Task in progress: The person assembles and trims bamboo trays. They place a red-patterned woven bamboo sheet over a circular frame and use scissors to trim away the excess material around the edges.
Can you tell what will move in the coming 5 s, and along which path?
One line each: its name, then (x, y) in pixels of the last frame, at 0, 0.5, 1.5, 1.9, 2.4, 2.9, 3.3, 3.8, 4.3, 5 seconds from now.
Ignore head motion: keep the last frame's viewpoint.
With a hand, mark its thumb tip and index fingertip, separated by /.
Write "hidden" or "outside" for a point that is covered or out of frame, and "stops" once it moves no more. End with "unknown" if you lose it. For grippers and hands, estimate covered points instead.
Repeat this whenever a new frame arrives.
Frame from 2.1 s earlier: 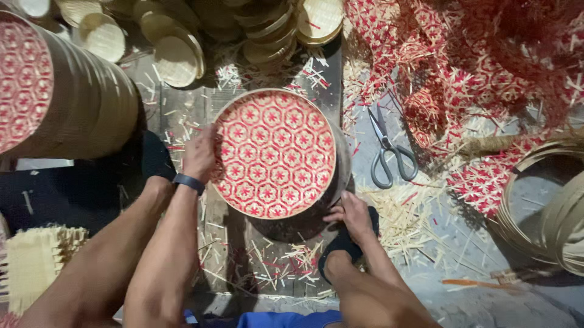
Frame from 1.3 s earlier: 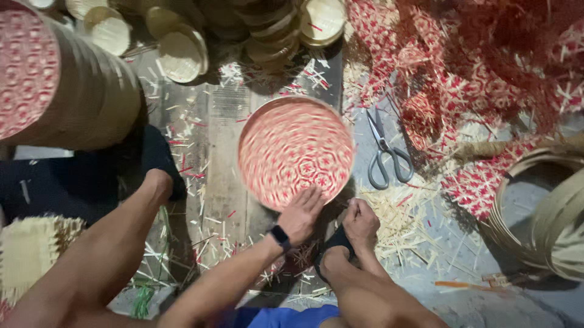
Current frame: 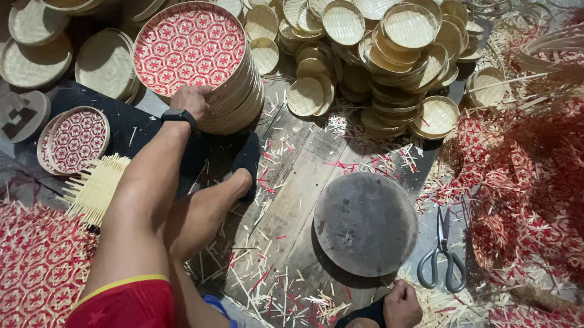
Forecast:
red-patterned round bamboo tray: (189, 49) (204, 64) stops
red-patterned woven bamboo sheet: (38, 264) (38, 264) (38, 264) (178, 110) (360, 215) (352, 221) (350, 220) (350, 221) (354, 216) (354, 216)
left hand: (206, 103)/(209, 93) (157, 104)/(150, 70) (103, 302)/(70, 292) (130, 284)/(148, 236) (300, 189)/(302, 188) (302, 208)/(300, 204) (301, 206)/(298, 201) (328, 247)/(357, 236) (324, 266)/(361, 244) (323, 266)/(361, 241)
right hand: (402, 281)/(398, 282) (410, 280)/(406, 280) (414, 270)/(415, 276) (403, 266)/(408, 267) (413, 269)/(411, 270) (396, 257)/(399, 254) (396, 253)/(399, 247) (390, 257)/(394, 255) outside outside

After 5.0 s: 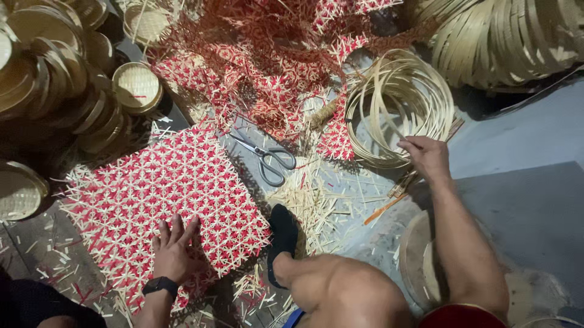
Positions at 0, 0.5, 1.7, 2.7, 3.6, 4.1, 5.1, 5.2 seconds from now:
thin bamboo hoop: (401, 105) (295, 92) (159, 208) (106, 199) (145, 213) (158, 212) (167, 212) (171, 213)
left hand: (202, 264)/(197, 216) (148, 149)/(164, 133) (28, 229)/(47, 235) outside (31, 237)/(53, 233) (107, 246)/(91, 237) (115, 247)/(108, 246) (117, 245)/(113, 244)
right hand: (400, 142)/(404, 138) (408, 84)/(401, 104) (202, 111)/(204, 143) (218, 162)/(226, 194) (213, 167)/(214, 161) (200, 180)/(198, 171) (211, 176)/(216, 173) (210, 173)/(219, 174)

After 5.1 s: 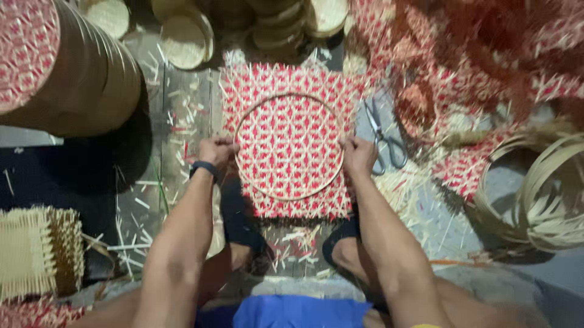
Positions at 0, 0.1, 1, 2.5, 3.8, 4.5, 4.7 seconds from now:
red-patterned woven bamboo sheet: (290, 144) (290, 144) (290, 144) (296, 152) (286, 170) stops
thin bamboo hoop: (289, 147) (290, 149) (288, 158) (304, 161) (290, 170) stops
left hand: (237, 148)/(233, 144) (238, 147)/(234, 144) (240, 153)/(235, 147) (304, 107)/(306, 101) (284, 90)/(278, 90) (253, 122)/(252, 139) (247, 123)/(247, 135)
right hand: (343, 141)/(348, 141) (346, 138)/(349, 143) (341, 149)/(346, 147) (315, 120)/(314, 125) (291, 124)/(295, 119) (262, 112)/(280, 120) (284, 113)/(288, 107)

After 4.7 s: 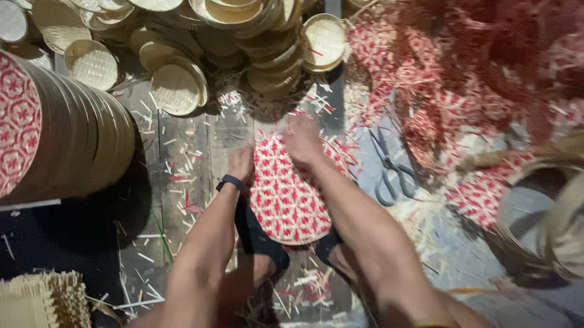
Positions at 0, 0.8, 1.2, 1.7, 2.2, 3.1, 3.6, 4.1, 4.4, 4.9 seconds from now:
red-patterned woven bamboo sheet: (292, 190) (282, 174) (275, 160) (302, 137) (293, 132) (315, 235) (326, 227) (326, 227) (323, 229) (313, 241)
thin bamboo hoop: (297, 190) (283, 178) (276, 156) hidden hidden hidden hidden hidden hidden hidden
scissors: (389, 167) (389, 167) (389, 167) (389, 167) (379, 171) (327, 168) (365, 209) (352, 180) (360, 183) (357, 171)
left hand: (247, 143)/(248, 153) (221, 164)/(223, 171) (184, 174)/(196, 172) (225, 166)/(216, 163) (319, 187)/(285, 163) (302, 207)/(302, 176) (305, 200)/(307, 167) (305, 203)/(306, 169) (301, 206)/(307, 172) (293, 211)/(309, 180)
right hand: (285, 134)/(288, 126) (343, 192)/(350, 184) (360, 174)/(355, 171) (363, 180)/(360, 174) (379, 196)/(385, 188) (324, 185)/(335, 190) (365, 219)/(373, 211) (355, 191)/(367, 184) (360, 190)/(370, 184) (361, 180)/(370, 170)

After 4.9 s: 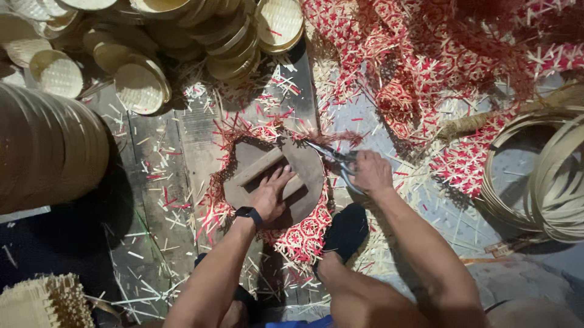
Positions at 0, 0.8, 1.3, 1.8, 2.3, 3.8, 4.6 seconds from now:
red-patterned woven bamboo sheet: (301, 235) (276, 247) (208, 174) (220, 194) (204, 210) (214, 163) (248, 132)
round wooden mold: (274, 182) (270, 181) (269, 185) (271, 191) stops
scissors: (339, 159) (323, 151) (312, 150) (302, 148) (316, 156) (302, 150) (305, 150)
red woven offcut strip: (339, 139) (338, 144) (329, 155) (336, 163) (352, 173) (326, 167) (338, 157)
left hand: (281, 206)/(293, 173) (275, 210)/(286, 183) (286, 163)/(238, 175) (298, 179)/(249, 170) (298, 198)/(258, 167) (284, 212)/(284, 174) (278, 220)/(294, 193)
right hand: (348, 168)/(358, 157) (332, 160)/(340, 157) (327, 158)/(333, 156) (326, 159)/(331, 156) (333, 163)/(339, 161) (320, 156)/(325, 157) (324, 156)/(329, 158)

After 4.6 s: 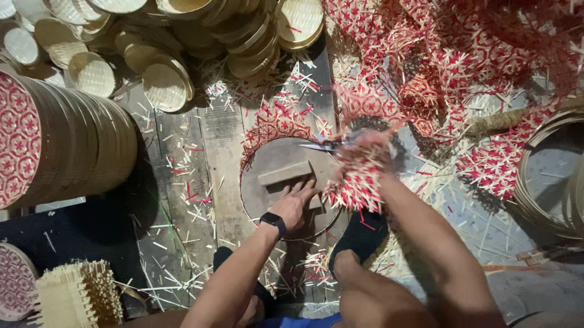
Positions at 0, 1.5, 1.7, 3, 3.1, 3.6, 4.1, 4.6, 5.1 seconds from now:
red-patterned woven bamboo sheet: (272, 128) (312, 130) (321, 133) hidden hidden hidden hidden hidden hidden
scissors: (328, 147) (335, 156) (335, 159) (340, 155) (340, 156) (336, 155) (331, 154) (323, 153) (329, 139)
red woven offcut strip: (363, 155) (381, 151) (381, 156) (390, 150) (389, 151) (390, 137) (385, 135) (375, 130) (380, 127)
left hand: (299, 216)/(316, 190) (313, 177)/(265, 174) (318, 179)/(269, 171) (324, 201)/(282, 168) (323, 204)/(284, 168) (317, 213)/(287, 168) (308, 218)/(293, 170) (302, 222)/(301, 177) (296, 225)/(307, 186)
right hand: (349, 154)/(354, 155) (353, 163)/(358, 167) (351, 163)/(357, 167) (354, 158)/(360, 163) (358, 157)/(364, 162) (348, 157)/(354, 162) (343, 156)/(350, 163) (337, 157)/(344, 164) (338, 159)/(345, 167)

